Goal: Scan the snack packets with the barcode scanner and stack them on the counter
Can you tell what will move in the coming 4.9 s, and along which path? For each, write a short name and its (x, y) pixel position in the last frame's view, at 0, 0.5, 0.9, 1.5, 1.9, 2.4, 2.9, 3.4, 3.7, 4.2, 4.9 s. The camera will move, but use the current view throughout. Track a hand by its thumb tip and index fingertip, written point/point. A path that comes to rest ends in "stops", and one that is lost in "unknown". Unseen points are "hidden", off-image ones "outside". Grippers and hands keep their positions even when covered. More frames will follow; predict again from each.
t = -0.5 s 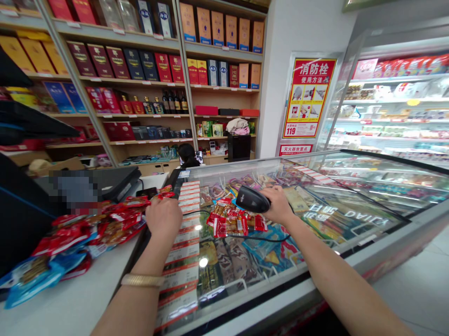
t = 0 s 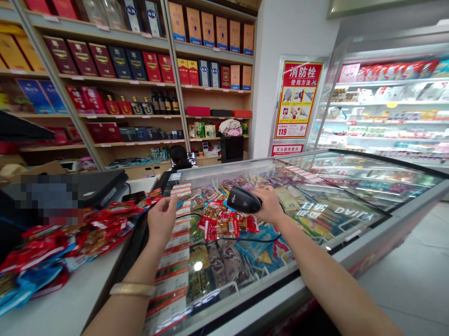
black barcode scanner: (243, 201) (242, 202) (242, 200) (244, 199) (243, 201) (242, 201) (239, 205) stops
blue snack packet: (176, 204) (196, 199) (201, 199) (211, 207) (211, 207) (211, 207) (211, 207) (211, 207) (211, 207) hidden hidden
red snack packet: (151, 199) (151, 199) (151, 199) (151, 199) (153, 197) (171, 188) (178, 194) (182, 195) (183, 197) (202, 211) (202, 211)
left hand: (177, 198)/(177, 203) (194, 203)/(191, 200) (198, 204)/(194, 204) (197, 208)/(199, 203) (169, 206)/(168, 205) (170, 195)/(164, 184) (177, 198)/(169, 189) (180, 199)/(174, 190) (181, 200)/(175, 191) (170, 208)/(171, 203) (151, 207)/(143, 213)

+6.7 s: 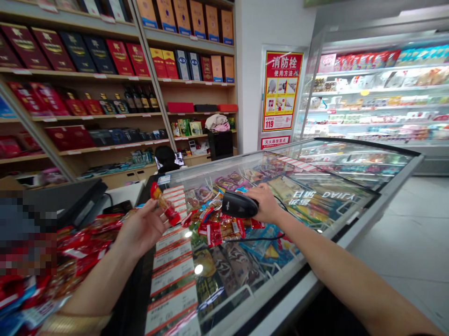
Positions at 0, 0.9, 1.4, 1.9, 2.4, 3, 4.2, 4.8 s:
black barcode scanner: (239, 205) (235, 215) stops
red snack packet: (164, 204) (169, 224) (179, 217) stops
red snack packet: hidden hidden hidden hidden (161, 206) (168, 225) (179, 246) (179, 246)
left hand: (162, 204)/(162, 198) (177, 217)/(181, 216) (168, 218)/(161, 215) (130, 216)/(119, 225) (164, 203)/(152, 205) (177, 224)/(185, 212) (121, 229)/(122, 231) (118, 197)/(122, 199)

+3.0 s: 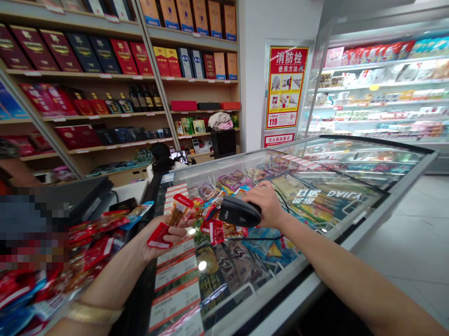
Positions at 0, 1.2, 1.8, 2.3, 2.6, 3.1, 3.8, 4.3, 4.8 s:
red snack packet: (170, 222) (177, 248) stops
red snack packet: hidden hidden (139, 196) (178, 199) (181, 200) (204, 250) stops
blue snack packet: (138, 214) (138, 214) (138, 214) hidden hidden hidden (143, 208) (165, 195) (183, 198)
left hand: (180, 221)/(188, 210) (126, 226)/(127, 227) (123, 194)/(127, 197) (163, 199)/(163, 199) (165, 198)/(166, 199) (164, 212)/(166, 208) (142, 217)/(141, 214) (163, 197)/(161, 200) (182, 208)/(171, 205)

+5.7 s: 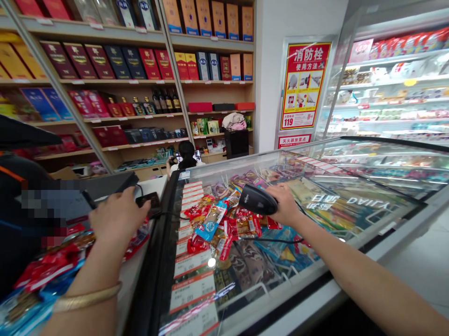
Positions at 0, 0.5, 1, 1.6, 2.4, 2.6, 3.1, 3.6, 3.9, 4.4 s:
black barcode scanner: (257, 200) (258, 201) (257, 202) (253, 209) (254, 210) (255, 210) (255, 210) (254, 211) (252, 216) (248, 224)
red snack packet: hidden (125, 211) (151, 189) (193, 204) (213, 205) (228, 251) stops
red snack packet: hidden hidden hidden hidden hidden hidden (107, 238) (136, 206) (177, 218) (185, 222)
left hand: (153, 201)/(137, 195) (128, 210)/(117, 204) (156, 190)/(156, 187) (200, 207)/(192, 199) (203, 209)/(204, 195) (187, 205)/(187, 192) (106, 231)/(111, 221) (158, 196)/(155, 187) (188, 210)/(192, 205) (196, 215)/(198, 210)
right hand: (263, 206)/(259, 200) (263, 206)/(259, 201) (262, 207)/(258, 200) (258, 213)/(255, 206) (259, 213)/(256, 205) (259, 213)/(256, 206) (259, 213)/(255, 205) (259, 212)/(256, 206) (257, 214)/(253, 209) (254, 217)/(250, 213)

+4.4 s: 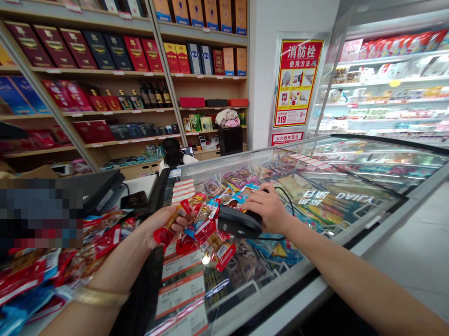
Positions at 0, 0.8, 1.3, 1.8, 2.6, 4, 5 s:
black barcode scanner: (239, 222) (245, 212) (244, 200) (223, 187) (219, 208) (229, 199) (226, 200)
red snack packet: hidden hidden hidden hidden (155, 208) (177, 231) (177, 231)
left hand: (186, 215)/(188, 209) (121, 215)/(99, 218) unknown
right hand: (245, 215)/(241, 211) (249, 211)/(247, 206) (249, 203)/(246, 197) (228, 196)/(228, 187) (227, 208)/(224, 202) (233, 204)/(231, 197) (228, 207)/(228, 197)

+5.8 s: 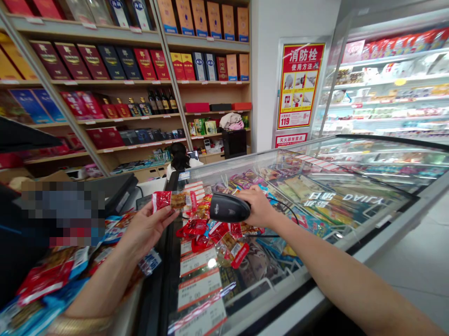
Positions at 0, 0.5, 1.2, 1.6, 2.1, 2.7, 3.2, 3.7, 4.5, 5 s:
black barcode scanner: (229, 208) (234, 199) (239, 194) (239, 195) (239, 194) (238, 194) (240, 193) (241, 192) (235, 211) (241, 192)
red snack packet: (175, 200) (195, 210) (194, 219) (194, 219) (194, 219) (194, 219) hidden hidden hidden hidden
clear snack packet with dark blue ends: (145, 265) (145, 265) (145, 265) (133, 272) (154, 246) (201, 277) (198, 226) (184, 214) (184, 217) (201, 206)
left hand: (173, 208)/(166, 201) (185, 213)/(180, 207) (140, 270)/(148, 238) (147, 274)/(149, 255) (167, 217)/(156, 216) (186, 293)/(189, 258) (194, 237)/(194, 227) (163, 219)/(176, 216) (162, 219)/(176, 215) (192, 207)/(196, 198)
right hand: (235, 217)/(231, 207) (236, 209)/(237, 200) (241, 204)/(241, 196) (240, 204)/(243, 198) (240, 204)/(241, 195) (241, 204)/(241, 195) (241, 203)/(242, 193) (242, 201)/(243, 194) (240, 216)/(236, 209) (245, 200)/(244, 192)

